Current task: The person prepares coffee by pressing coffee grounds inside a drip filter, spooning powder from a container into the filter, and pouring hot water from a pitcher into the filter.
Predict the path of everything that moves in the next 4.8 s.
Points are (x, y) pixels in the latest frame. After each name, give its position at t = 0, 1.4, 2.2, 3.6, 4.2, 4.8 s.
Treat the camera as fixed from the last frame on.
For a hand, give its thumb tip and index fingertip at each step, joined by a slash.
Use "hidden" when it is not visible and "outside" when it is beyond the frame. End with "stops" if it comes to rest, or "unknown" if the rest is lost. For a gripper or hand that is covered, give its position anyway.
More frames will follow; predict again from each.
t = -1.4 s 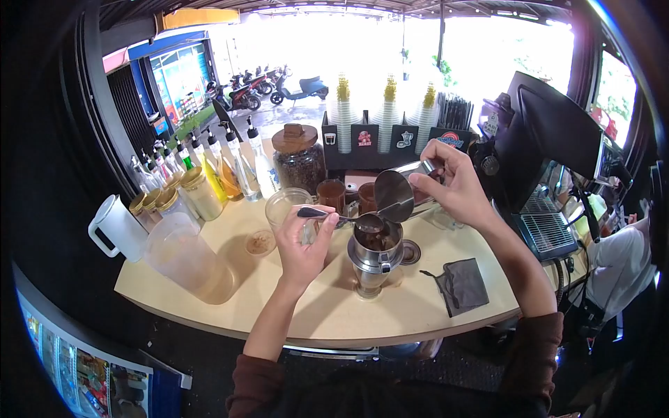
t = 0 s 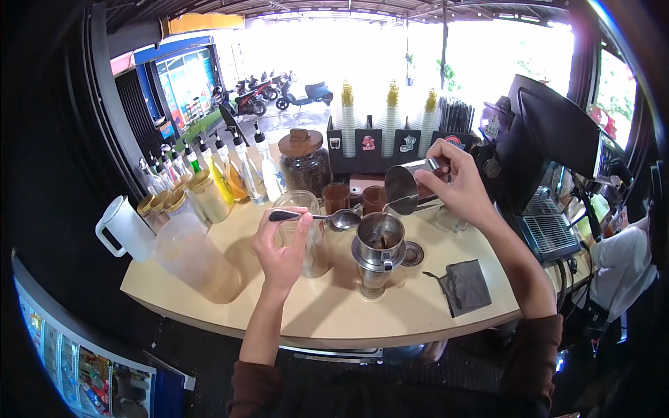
metal spoon: (320, 217) (353, 231) (391, 251) (401, 238) (394, 228) (389, 223)
small steel pitcher: (414, 186) (448, 249) (451, 254) stops
steel coffee drip filter: (378, 241) (378, 241) (383, 232) (374, 227) stops
left hand: (305, 216)/(301, 213) (352, 233)/(349, 226) (381, 250)/(383, 233) (377, 257)/(367, 204) (375, 256)/(379, 201) (375, 256)/(373, 201)
right hand: (417, 176)/(432, 169) (466, 240)/(471, 246) (401, 257)/(393, 235) (408, 242)/(403, 235) (405, 233)/(400, 230) (390, 220)/(398, 220)

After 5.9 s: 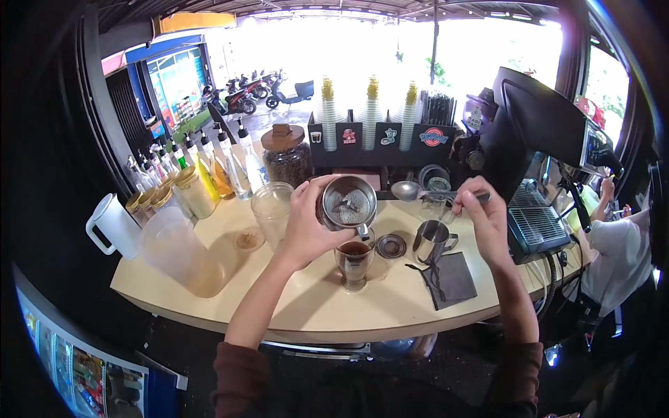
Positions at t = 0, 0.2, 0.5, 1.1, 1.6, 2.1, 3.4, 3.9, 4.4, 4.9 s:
metal spoon: (436, 193) (412, 238) (402, 261) (399, 267) stops
small steel pitcher: (432, 241) (432, 241) (432, 241) (432, 241) (428, 244) (429, 215) (396, 188) (384, 180) (369, 178) (406, 186)
steel coffee drip filter: (348, 205) (348, 205) (349, 214) (353, 221) (349, 223) (350, 216) (354, 224) (353, 224) (351, 221) (350, 214)
left hand: (351, 229)/(337, 181) (355, 228)/(338, 182) (354, 236)/(337, 192) (360, 242)/(341, 198) (355, 246)/(337, 197) (350, 241)/(343, 189) (356, 248)/(348, 199) (359, 247)/(348, 201) (357, 240)/(342, 195) (353, 238)/(338, 190)
right hand: (460, 198)/(455, 202) (428, 240)/(424, 239) (409, 277)/(403, 270) (438, 261)/(446, 247) (449, 242)/(450, 249) (455, 208)/(466, 212) (402, 180)/(422, 175) (388, 169)/(406, 160) (372, 167)/(390, 158) (423, 166)/(437, 165)

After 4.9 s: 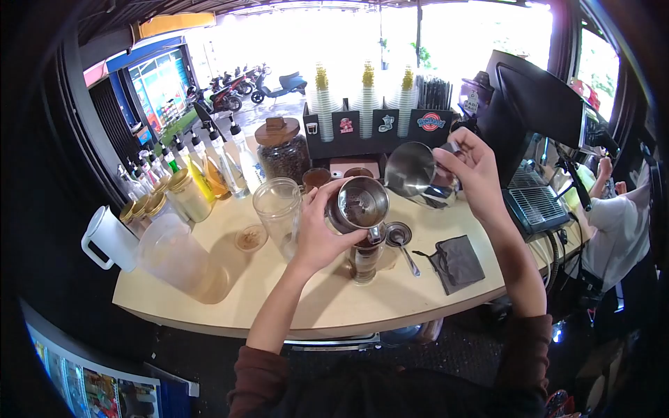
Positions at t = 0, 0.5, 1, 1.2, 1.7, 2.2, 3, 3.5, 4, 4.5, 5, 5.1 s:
small steel pitcher: (420, 175) (450, 222) (445, 222) (444, 223) (434, 220) (430, 224) stops
steel coffee drip filter: (360, 206) (356, 203) (357, 208) (361, 209) (361, 217) (364, 223) stops
clear powder jar: (280, 214) (280, 214) (280, 214) (280, 214) (280, 214) (280, 214) (295, 216) stops
left hand: (364, 230)/(346, 182) (362, 228)/(340, 179) (364, 228)/(339, 185) (366, 228)/(343, 186) (367, 234)/(343, 193) (362, 240)/(332, 196) (304, 257)/(281, 226) (291, 253)/(260, 221) stops
right hand: (435, 153)/(449, 152) (463, 210)/(469, 213) (463, 216)/(465, 222) (463, 216)/(464, 222) (455, 221)/(454, 226) (456, 222)/(456, 224) (379, 199)/(372, 170) (291, 226)/(282, 230) (284, 242)/(274, 239) (297, 237)/(288, 236) (285, 234)/(280, 232) (283, 229)/(279, 229)

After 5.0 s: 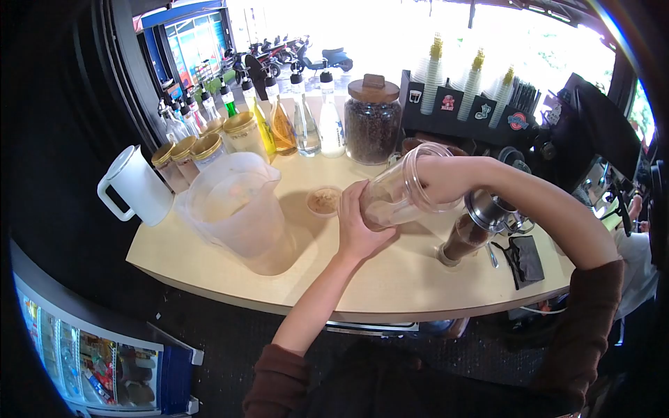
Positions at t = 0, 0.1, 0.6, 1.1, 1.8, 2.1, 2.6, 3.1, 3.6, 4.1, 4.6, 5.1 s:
clear powder jar: (408, 188) (404, 187) (398, 183) (392, 191) (395, 189) (395, 189) (398, 188) (399, 189) (400, 188) (398, 188) (402, 189) (396, 182)
white plastic spoon: hidden hidden (422, 161) (493, 167) (522, 185) (518, 181) (514, 177) (519, 194) (507, 201) (508, 203) (499, 178) (414, 159)
left hand: (392, 225)/(367, 181) (391, 225)/(365, 181) (390, 224)/(358, 184) (409, 236)/(383, 196) (410, 235)/(390, 198) (408, 236)/(389, 199) (410, 236)/(389, 200) (410, 235)/(391, 200) (409, 236)/(390, 199) (407, 237)/(388, 198) (408, 235)/(383, 194) (397, 233)/(372, 192)
right hand: (414, 201)/(402, 198) (419, 195)/(407, 194) (455, 162)/(444, 163) (524, 171)/(516, 168) (549, 193)/(543, 184) (545, 188)/(539, 178) (541, 188)/(535, 175) (547, 206)/(541, 190) (543, 218)/(537, 197) (550, 230)/(541, 199) (545, 195)/(541, 177) (448, 146)/(435, 137)

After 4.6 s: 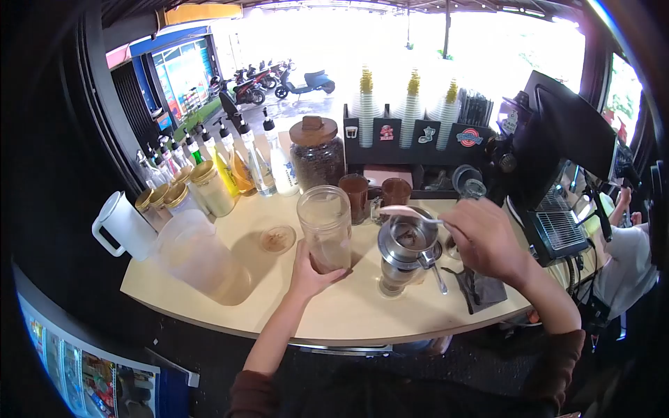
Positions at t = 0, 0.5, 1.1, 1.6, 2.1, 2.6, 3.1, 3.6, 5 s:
small steel pitcher: (454, 247) (454, 247) (454, 247) (469, 240) (470, 240) (475, 237) (468, 213) (457, 208) (458, 197)
white plastic spoon: (414, 214) (330, 202) hidden hidden hidden hidden hidden hidden hidden
left hand: (342, 270)/(316, 233) (335, 268)/(308, 232) (314, 256)/(296, 237) (416, 259)/(395, 205) (412, 262)/(390, 217) (415, 264)/(396, 225) (414, 265)/(396, 230) stops
right hand: (457, 230)/(443, 215) (353, 190)/(338, 185) (486, 228)/(488, 219) (483, 244)/(479, 251) (484, 245)/(481, 254) (497, 231)/(499, 235) (487, 201)/(499, 200) (466, 196)/(480, 193) (463, 189)/(475, 184)

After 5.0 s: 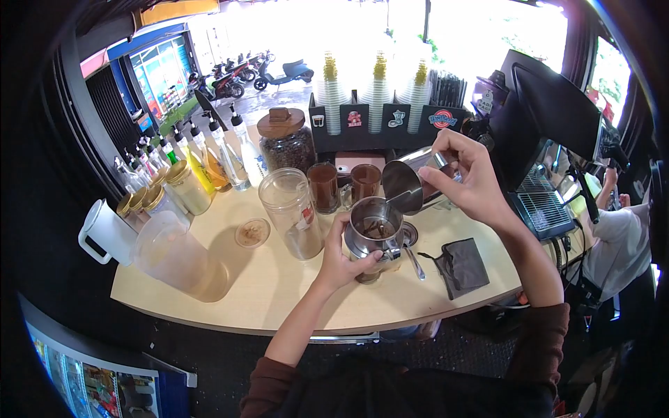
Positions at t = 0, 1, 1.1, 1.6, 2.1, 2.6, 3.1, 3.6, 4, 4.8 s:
metal spoon: (414, 258) (414, 258) (414, 258) (414, 258) (414, 258) (415, 255) (442, 227) (385, 214) (377, 221) (377, 220)
small steel pitcher: (414, 182) (405, 173) (409, 176) (450, 194) (444, 224) (443, 228) (443, 228) hidden hidden hidden
left hand: (381, 253)/(359, 219) (382, 253)/(360, 219) (382, 253)/(360, 217) (380, 252)/(357, 217) (380, 252)/(357, 214) (382, 252)/(358, 215) (381, 251)/(358, 207) (382, 255)/(364, 209) (381, 256)/(364, 208) (383, 258)/(364, 204)
right hand: (422, 172)/(436, 167) (410, 162)/(427, 154) (416, 164)/(432, 158) (464, 178)/(475, 180) (463, 217)/(466, 223) (413, 263)/(420, 256) (453, 210)/(447, 202) (413, 219)/(400, 212) (404, 222)/(391, 212) (400, 227)/(393, 219)

